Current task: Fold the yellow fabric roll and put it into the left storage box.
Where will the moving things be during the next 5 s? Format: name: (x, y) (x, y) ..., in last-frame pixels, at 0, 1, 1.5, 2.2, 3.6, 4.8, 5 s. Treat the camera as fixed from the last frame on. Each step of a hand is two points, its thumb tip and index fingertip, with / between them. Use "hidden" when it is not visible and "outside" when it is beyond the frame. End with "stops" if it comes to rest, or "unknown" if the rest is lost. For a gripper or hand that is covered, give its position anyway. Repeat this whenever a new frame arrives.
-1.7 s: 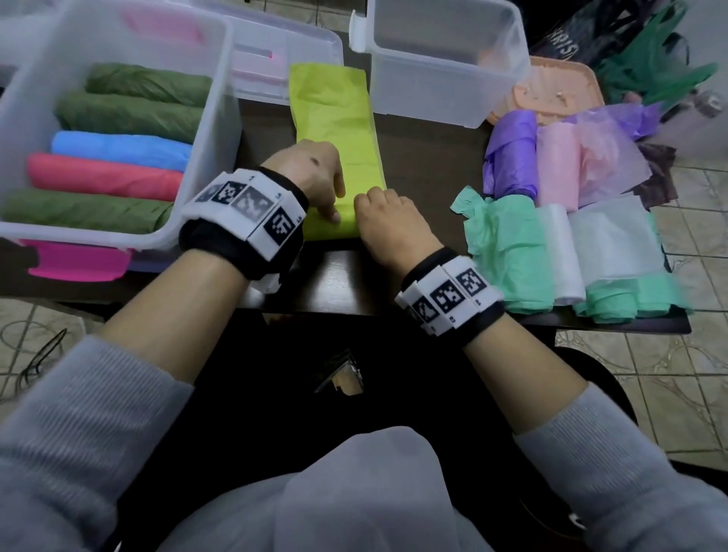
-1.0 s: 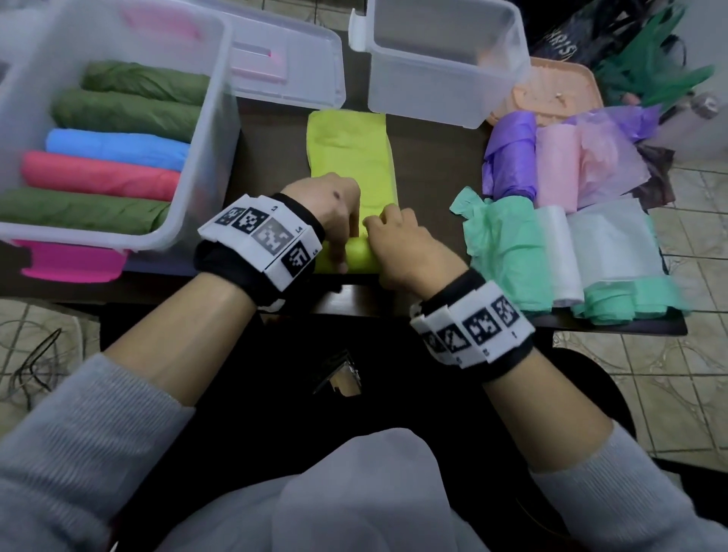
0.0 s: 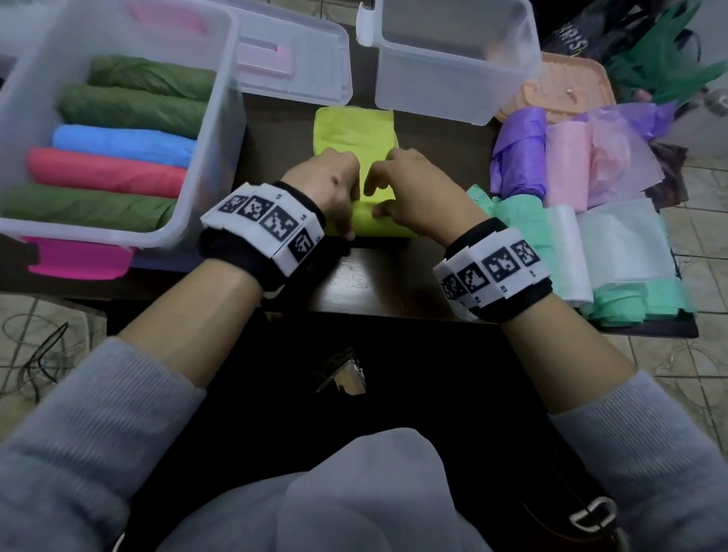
yellow fabric roll: (364, 205) (360, 189) (357, 232) (361, 221) (357, 224) (359, 204) (261, 104)
left hand: (353, 242)/(349, 204) (353, 228)/(351, 178) (341, 261)/(347, 228) (340, 220)/(348, 202) (351, 234)/(353, 204) (358, 121)/(354, 88) outside
right hand: (373, 203)/(366, 185) (374, 197)/(361, 186) (374, 225)/(365, 209) (369, 221)/(366, 195) (368, 238)/(366, 217) (337, 208)/(362, 211) (219, 90)/(255, 110)

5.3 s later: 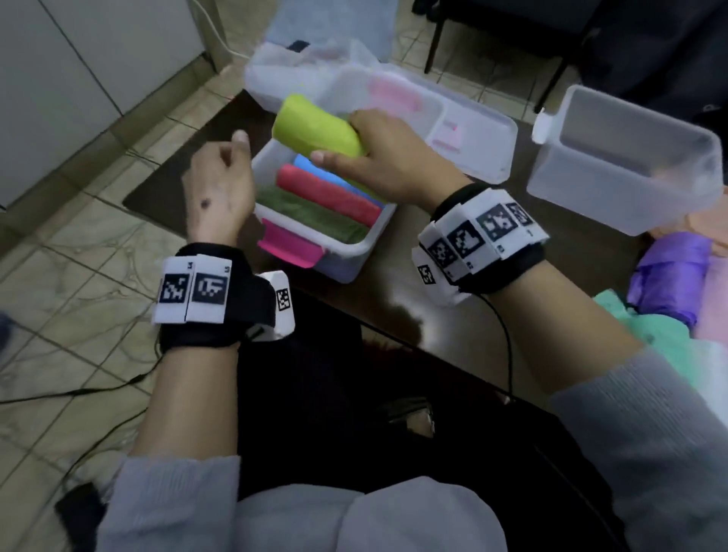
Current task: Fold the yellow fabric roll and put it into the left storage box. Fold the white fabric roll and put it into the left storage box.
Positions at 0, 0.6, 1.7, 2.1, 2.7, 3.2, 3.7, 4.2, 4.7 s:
yellow fabric roll: (328, 137) (309, 178) (329, 186) stops
white fabric roll: (717, 381) (717, 381) (717, 381) (717, 381) (717, 381) outside (705, 354) (555, 224) (494, 290)
cyan fabric roll: (657, 339) (657, 339) (657, 339) (654, 369) (631, 355) (650, 302) stops
left hand: (239, 128)/(256, 169) (286, 144)/(275, 158) (551, 201)/(543, 176) (533, 313)/(508, 273) (521, 328)/(509, 275) (521, 329)/(510, 275) (518, 329)/(509, 274) (434, 222)/(434, 243) (466, 227)/(438, 214)
right hand: (315, 149)/(348, 144) (299, 190)/(319, 151) (562, 208)/(560, 201) (679, 345)/(713, 337) (588, 329)/(632, 316) (684, 341)/outside (672, 326)/outside (521, 231)/(506, 197) (481, 312)/(472, 269)

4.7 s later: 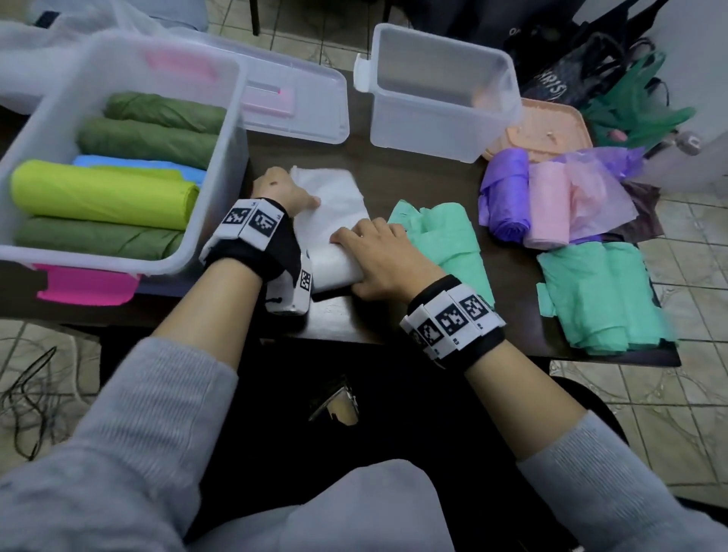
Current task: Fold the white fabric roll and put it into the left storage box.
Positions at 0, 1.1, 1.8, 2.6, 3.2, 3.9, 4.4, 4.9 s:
white fabric roll: (338, 259) (333, 279) (338, 277) (336, 261) (345, 233) (348, 232) (348, 237) (358, 232)
left hand: (318, 196)/(288, 190) (355, 242)/(362, 200) (351, 220)/(351, 201) (331, 262)/(336, 244) (335, 211)/(336, 212) (333, 203)/(324, 211) (329, 202)/(318, 214) (337, 183)/(325, 159)
right hand: (355, 278)/(335, 238) (352, 296)/(330, 262) (338, 307)/(341, 272) (352, 280)/(347, 241) (347, 221)/(350, 210) (344, 234)/(352, 215) (323, 256)/(351, 236) (328, 227)/(359, 233)

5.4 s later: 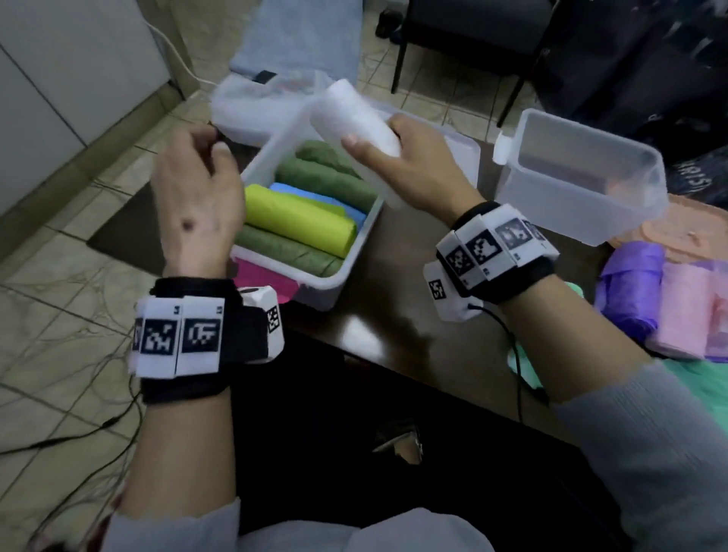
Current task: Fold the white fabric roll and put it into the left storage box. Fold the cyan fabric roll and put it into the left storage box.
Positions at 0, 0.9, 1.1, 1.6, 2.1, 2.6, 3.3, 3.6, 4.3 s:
white fabric roll: (359, 131) (281, 179) (283, 182) (314, 189) stops
cyan fabric roll: (540, 341) (540, 341) (540, 341) (540, 341) (540, 321) (535, 319) (502, 322) (520, 301) (521, 339)
left hand: (214, 134)/(210, 122) (222, 182)/(239, 202) (224, 186)/(232, 199) (480, 216)/(465, 174) (457, 316)/(453, 290) (495, 311)/(518, 265) (479, 241)/(466, 253) (492, 225)/(465, 300) (495, 223)/(500, 223)
right hand: (348, 134)/(374, 143) (265, 221)/(279, 154) (268, 219)/(282, 157) (477, 221)/(478, 199) (524, 316)/(543, 289) (550, 266)/(542, 262) (493, 330)/(496, 290) (497, 320)/(502, 278) (509, 349)/(483, 311)

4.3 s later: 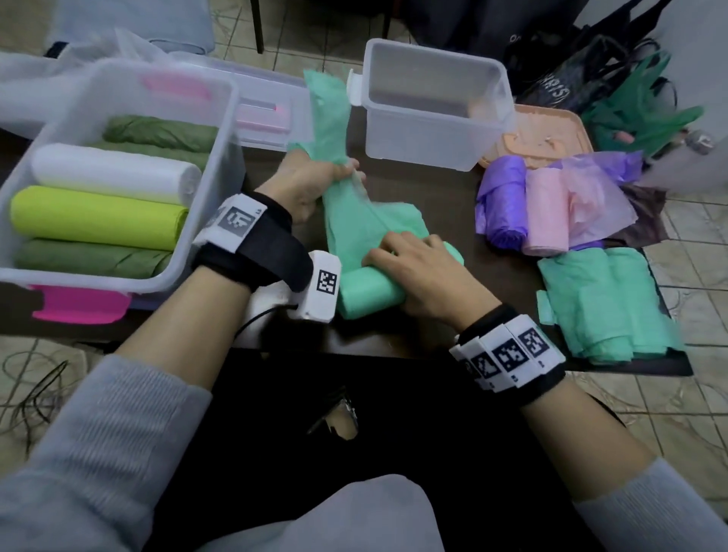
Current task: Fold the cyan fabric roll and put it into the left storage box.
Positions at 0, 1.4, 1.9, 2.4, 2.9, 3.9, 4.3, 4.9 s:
cyan fabric roll: (381, 282) (359, 296) (360, 303) (361, 290) (368, 275) (361, 253) (358, 266) (356, 264)
left hand: (353, 168)/(356, 166) (377, 249)/(353, 205) (374, 249)/(351, 204) (371, 229)/(367, 207) (345, 281)/(367, 250) (351, 266)/(367, 222) (340, 288)/(362, 247) (344, 269)/(357, 236)
right hand: (400, 293)/(368, 263) (367, 324)/(347, 281) (370, 327)/(355, 286) (365, 311)/(365, 270) (366, 257)/(365, 260) (364, 284)/(373, 235) (366, 292)/(371, 255) (358, 276)/(363, 245)

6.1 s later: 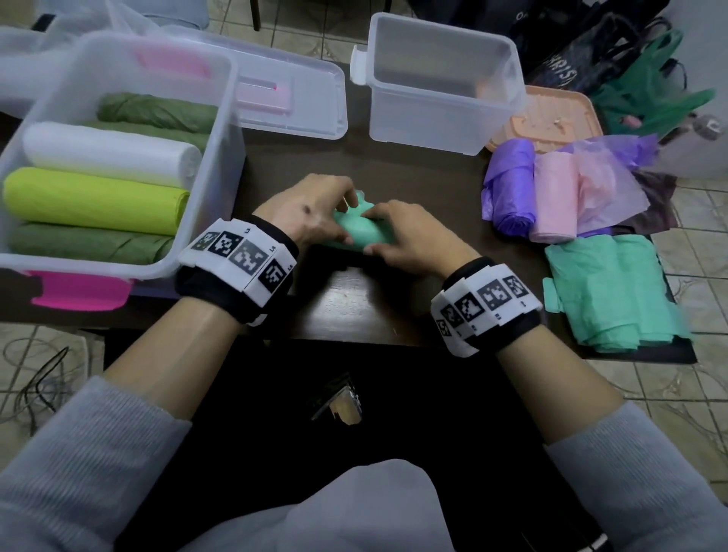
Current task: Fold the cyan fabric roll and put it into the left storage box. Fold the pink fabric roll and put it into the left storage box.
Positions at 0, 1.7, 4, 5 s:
cyan fabric roll: (363, 229) (184, 1) hidden (153, 82)
left hand: (350, 241)/(350, 206) outside outside (412, 257)/(391, 214)
right hand: (364, 246)/(362, 211) outside (313, 69)/(312, 43) (543, 208)/(590, 193)

